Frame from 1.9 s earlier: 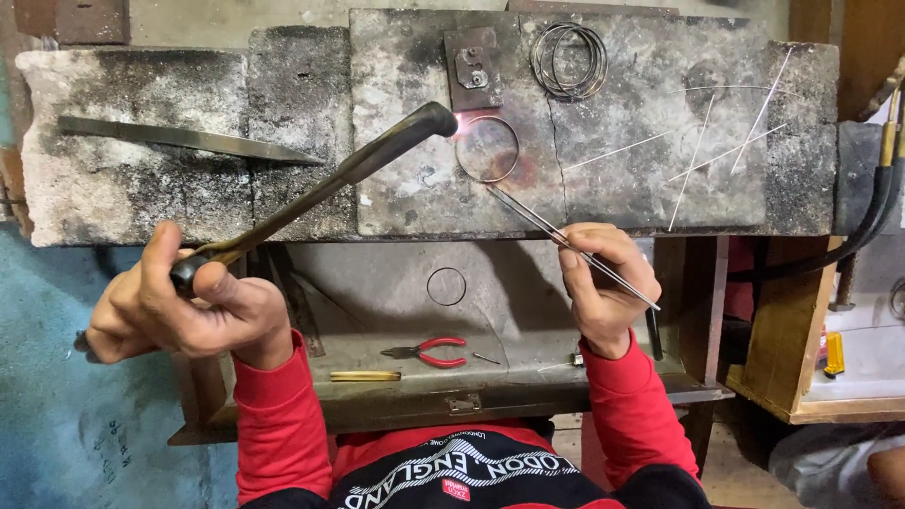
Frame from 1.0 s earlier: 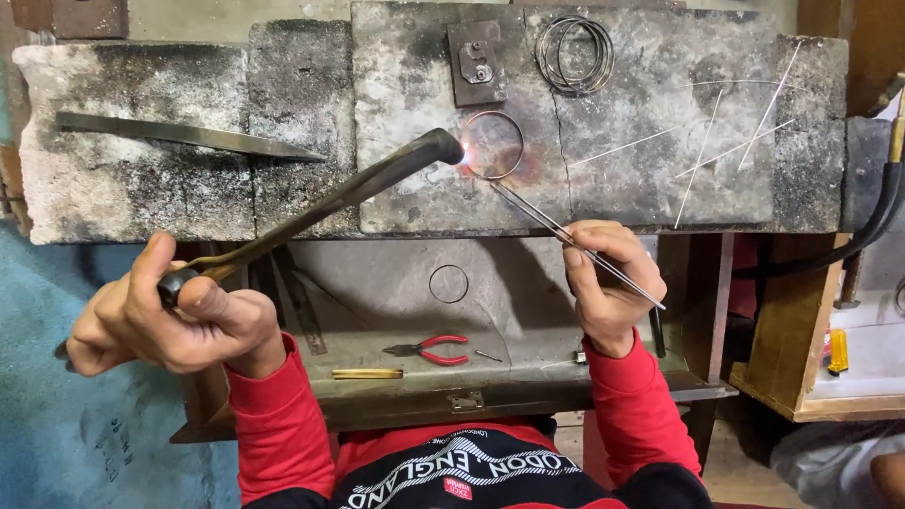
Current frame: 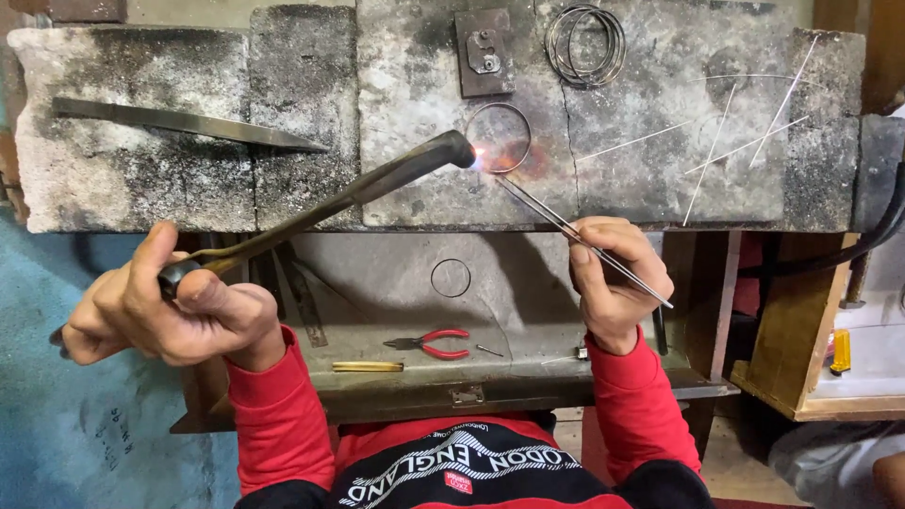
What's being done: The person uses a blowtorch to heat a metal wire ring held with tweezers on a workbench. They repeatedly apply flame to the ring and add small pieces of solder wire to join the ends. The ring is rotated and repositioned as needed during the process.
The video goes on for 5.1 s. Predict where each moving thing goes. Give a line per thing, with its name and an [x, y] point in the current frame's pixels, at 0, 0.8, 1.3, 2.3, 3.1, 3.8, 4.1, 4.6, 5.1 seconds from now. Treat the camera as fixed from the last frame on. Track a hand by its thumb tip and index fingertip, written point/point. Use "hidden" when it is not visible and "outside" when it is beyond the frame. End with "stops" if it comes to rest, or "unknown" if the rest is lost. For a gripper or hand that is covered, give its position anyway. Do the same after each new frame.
gas blowtorch: [317, 215] [350, 169] [399, 170] [382, 200] [375, 210] [340, 221] [316, 222] [360, 163] [352, 213]
long steel tweezers: [584, 242] [585, 243] [585, 244] [593, 243] [601, 238] [599, 235] [600, 237] [591, 238] [619, 212]
left hand: [187, 289]/[169, 232] [248, 251]/[211, 197] [288, 242]/[252, 184] [258, 265]/[231, 210] [251, 269]/[224, 214] [208, 293]/[182, 232] [186, 296]/[159, 237] [251, 242]/[222, 193] [250, 268]/[210, 220]
right hand: [580, 244]/[586, 236] [578, 245]/[585, 237] [579, 245]/[587, 240] [591, 246]/[597, 240] [594, 236]/[600, 228] [595, 240]/[602, 230] [596, 241]/[601, 231] [581, 238]/[591, 228] [593, 210]/[605, 202]

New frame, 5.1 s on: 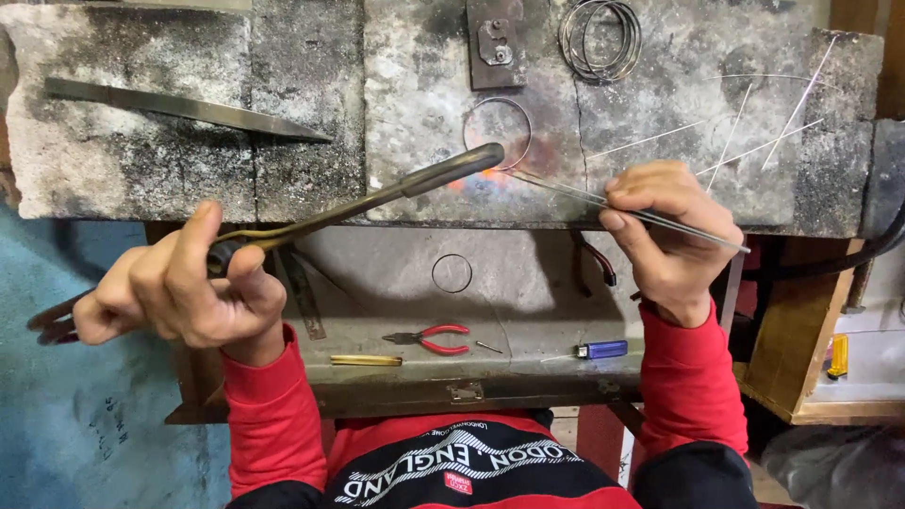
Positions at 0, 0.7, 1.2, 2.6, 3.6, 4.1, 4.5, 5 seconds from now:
gas blowtorch: [356, 206] [373, 207] [376, 205] [362, 161] [424, 135] [412, 135] [392, 144] [334, 153]
long steel tweezers: [631, 212] [623, 210] [623, 207] [614, 204] [618, 198] stops
left hand: [249, 262]/[208, 210] [281, 251]/[239, 207] [283, 247]/[246, 207] [263, 226]/[219, 183] [348, 169]/[307, 140] [302, 188]/[259, 147] [267, 215]/[220, 156] [196, 248]/[151, 189]
right hand: [603, 209]/[617, 202] [593, 205]/[606, 204] [593, 204]/[606, 203] [593, 205]/[603, 204] [595, 198]/[605, 194] stops

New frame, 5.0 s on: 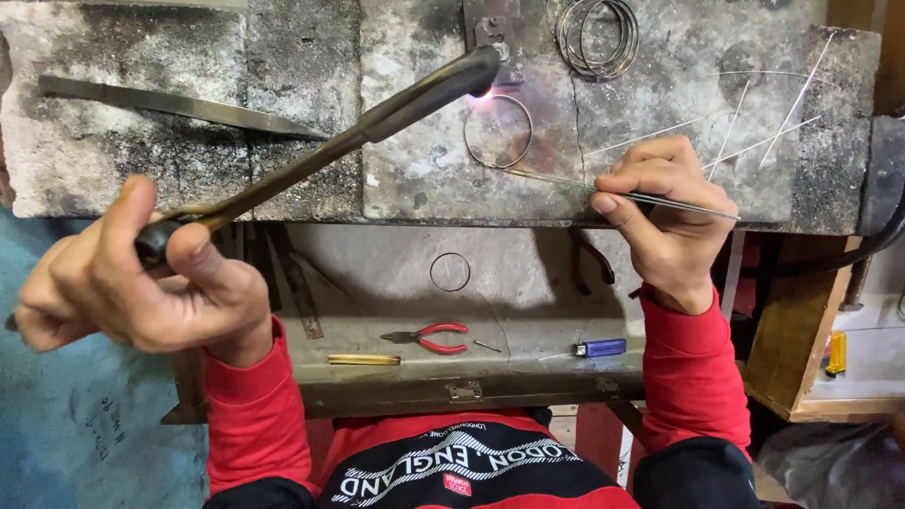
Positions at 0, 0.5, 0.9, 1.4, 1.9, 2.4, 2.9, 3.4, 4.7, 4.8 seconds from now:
gas blowtorch: [331, 150] [305, 209] [295, 197] [407, 153] [424, 134] [427, 128] [380, 137] [211, 146] [228, 159] [228, 159]
long steel tweezers: [621, 194] [622, 195] [622, 196] [621, 197] [615, 198] [613, 199] [647, 203] [620, 173] [568, 276] [568, 275]
thin metal wire ring: [498, 131] [501, 130] [499, 131] [500, 134] [498, 133] [498, 132] [497, 134] [499, 130] [507, 187] [507, 187]
left hand: [192, 246]/[147, 186] [160, 300]/[122, 233] [165, 285]/[128, 223] [287, 213]/[246, 161] [344, 172]/[305, 134] [345, 166]/[307, 128] [260, 197]/[224, 155] [81, 250]/[75, 196] [106, 264]/[94, 201] [107, 264]/[95, 201]
right hand: [595, 191]/[603, 185] [593, 193]/[604, 188] [593, 195]/[602, 191] [592, 197]/[602, 191] [590, 198]/[602, 192] [591, 202]/[602, 198] [631, 203]/[641, 191] [604, 167]/[610, 155] [571, 276]/[579, 282] [573, 277]/[579, 283]

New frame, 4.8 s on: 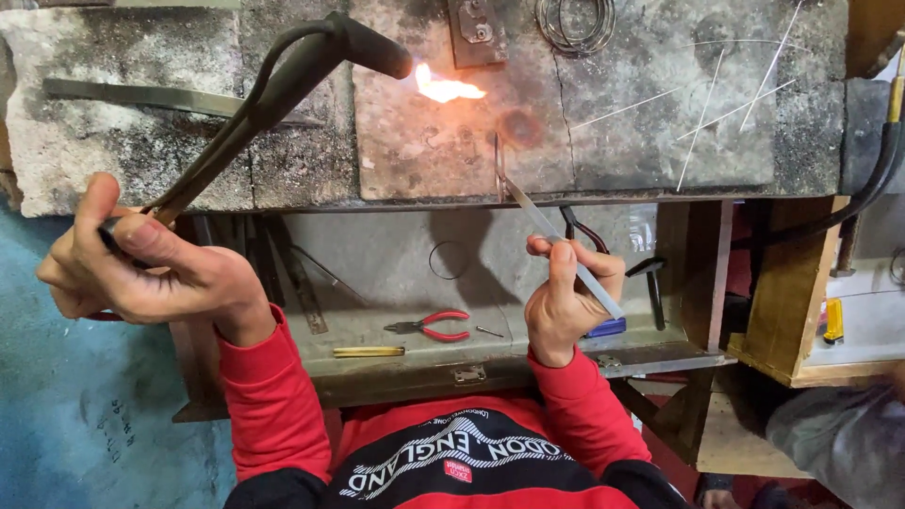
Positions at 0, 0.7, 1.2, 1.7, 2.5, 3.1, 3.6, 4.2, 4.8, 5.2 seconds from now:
gas blowtorch: [231, 139] [226, 131] [226, 136] [233, 132] [257, 139] [267, 137] [359, 122] [364, 115] [350, 155] [318, 162]
long steel tweezers: [563, 246] [580, 237] [567, 237] [602, 249] [631, 114] [621, 158] [617, 145] [612, 200] [569, 222] [564, 216]
thin metal wire ring: [499, 164] [505, 157] [514, 128] [527, 145] [506, 118] [501, 116] [497, 115] [491, 103] stops
left hand: [121, 236]/[106, 182] [114, 232]/[94, 181] [110, 236]/[94, 185] [116, 236]/[106, 174] [137, 231]/[123, 180] [148, 234]/[122, 176] [247, 203]/[210, 157] [256, 192]/[215, 147] [237, 213]/[208, 170] [203, 228]/[175, 185]
right hand: [568, 247]/[574, 252] [582, 241]/[601, 231] [561, 254]/[566, 250] [590, 258]/[598, 240] [600, 124]/[599, 103] [619, 159]/[616, 152] [605, 145]/[606, 136] [616, 207]/[623, 190] [560, 220]/[561, 217] [556, 218]/[554, 212]

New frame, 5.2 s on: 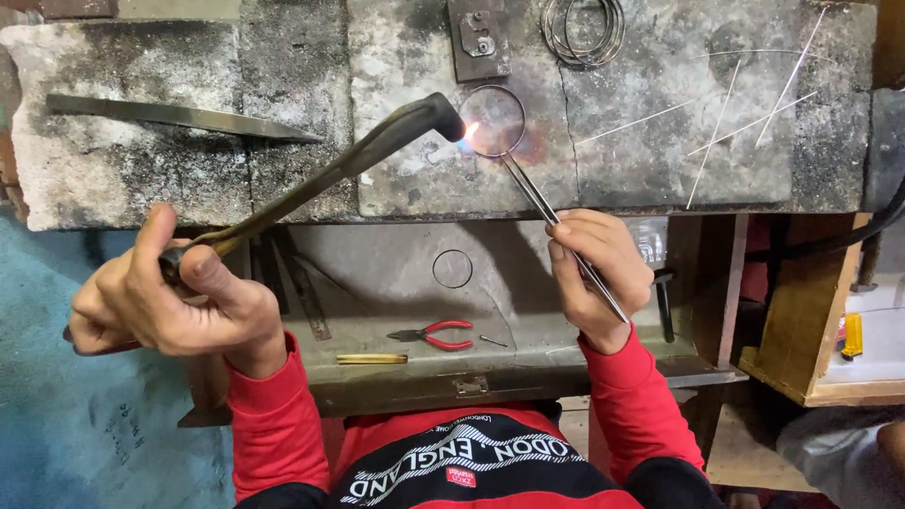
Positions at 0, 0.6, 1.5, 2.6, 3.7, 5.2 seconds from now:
gas blowtorch: [311, 187] [324, 196] [387, 153] [313, 183] [315, 159] [414, 121]
left hand: [191, 261]/[167, 212] [203, 269]/[175, 216] [268, 236]/[213, 169] [190, 276]/[136, 212] [206, 247]/[165, 197] [338, 165]/[306, 135]

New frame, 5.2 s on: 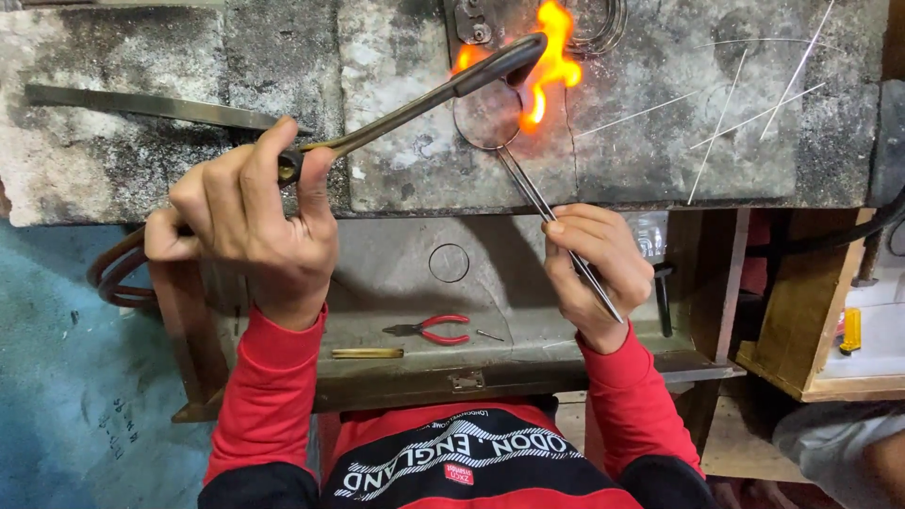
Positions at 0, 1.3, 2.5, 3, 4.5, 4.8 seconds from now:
gas blowtorch: [404, 113] [152, 129] [227, 136] [265, 145] [377, 160] [370, 161]
long steel tweezers: [560, 235] [571, 242] [690, 115] [586, 236] [610, 207] [605, 215]
thin metal wire ring: [488, 113] hidden [446, 262] stops
left hand: [324, 160]/[292, 129] [37, 280]/[28, 216] [91, 267]/[86, 203] [136, 247]/[123, 190] [246, 253]/[172, 168] [243, 255]/[171, 179]
right hand: [552, 228]/[551, 233] [546, 222]/[545, 227] [678, 98]/[685, 84] [575, 220]/[578, 212] [601, 205]/[617, 202] [595, 209]/[610, 209]

